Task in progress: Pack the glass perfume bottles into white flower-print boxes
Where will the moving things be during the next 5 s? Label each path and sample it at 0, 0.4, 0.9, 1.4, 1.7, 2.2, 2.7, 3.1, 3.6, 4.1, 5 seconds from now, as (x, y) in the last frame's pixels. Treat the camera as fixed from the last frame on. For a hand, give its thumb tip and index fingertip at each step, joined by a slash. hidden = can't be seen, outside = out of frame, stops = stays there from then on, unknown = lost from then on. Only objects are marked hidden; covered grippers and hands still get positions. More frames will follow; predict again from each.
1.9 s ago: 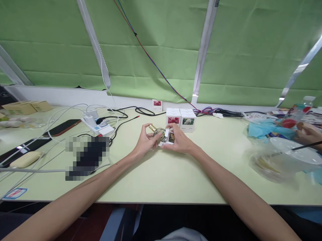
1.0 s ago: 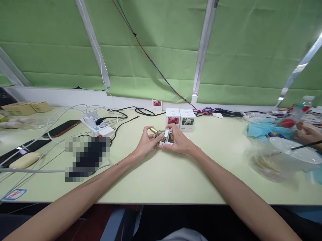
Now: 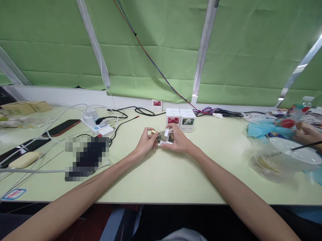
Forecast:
left hand: (161, 131)/(155, 131) (158, 130)/(155, 132) (160, 130)/(154, 132) (160, 131)/(155, 134) (162, 132)/(157, 135) (163, 133)/(160, 136) (164, 135)/(161, 137) (165, 135)/(162, 138) stops

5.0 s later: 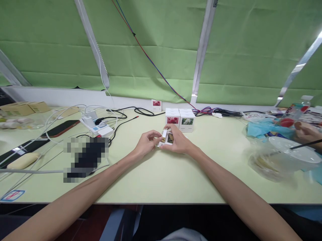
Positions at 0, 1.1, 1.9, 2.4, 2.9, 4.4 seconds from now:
left hand: (166, 137)/(162, 138) (166, 139)/(164, 136) (165, 140)/(164, 138) (165, 135)/(165, 135) (161, 132)/(165, 135) (164, 136)/(168, 133)
right hand: (161, 147)/(164, 130) (160, 148)/(163, 131) (160, 148)/(163, 131) (160, 145)/(164, 129) (160, 142)/(166, 123) (162, 138)/(170, 122)

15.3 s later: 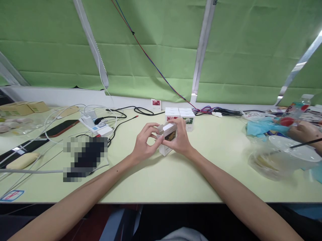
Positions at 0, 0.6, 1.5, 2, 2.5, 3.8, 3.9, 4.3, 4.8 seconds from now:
left hand: (162, 136)/(161, 136) (161, 135)/(160, 135) (163, 136)/(165, 133) (164, 137)/(167, 136) (164, 134)/(166, 134) (166, 137)/(168, 134) (165, 138)/(167, 135) (163, 138)/(166, 138) (163, 138)/(165, 138)

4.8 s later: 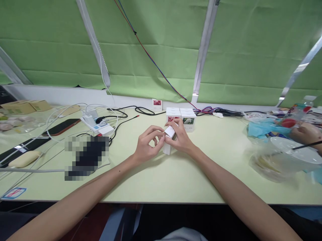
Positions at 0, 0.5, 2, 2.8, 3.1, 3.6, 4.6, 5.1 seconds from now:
white flower-print box: (169, 139) (169, 139) (169, 139) (169, 139) (168, 139) (169, 139) (168, 139) (179, 132)
left hand: (164, 138)/(167, 138) (163, 137)/(166, 138) (164, 136)/(168, 132) (165, 137)/(170, 131) (165, 137)/(170, 131) (166, 136)/(171, 130) (167, 137)/(170, 130) (163, 134)/(165, 129)
right hand: (164, 137)/(165, 127) (164, 137)/(165, 125) (163, 136)/(166, 124) (164, 137)/(166, 125) (164, 137)/(166, 126) (163, 140)/(165, 126) (162, 139)/(165, 125) (174, 126)/(180, 119)

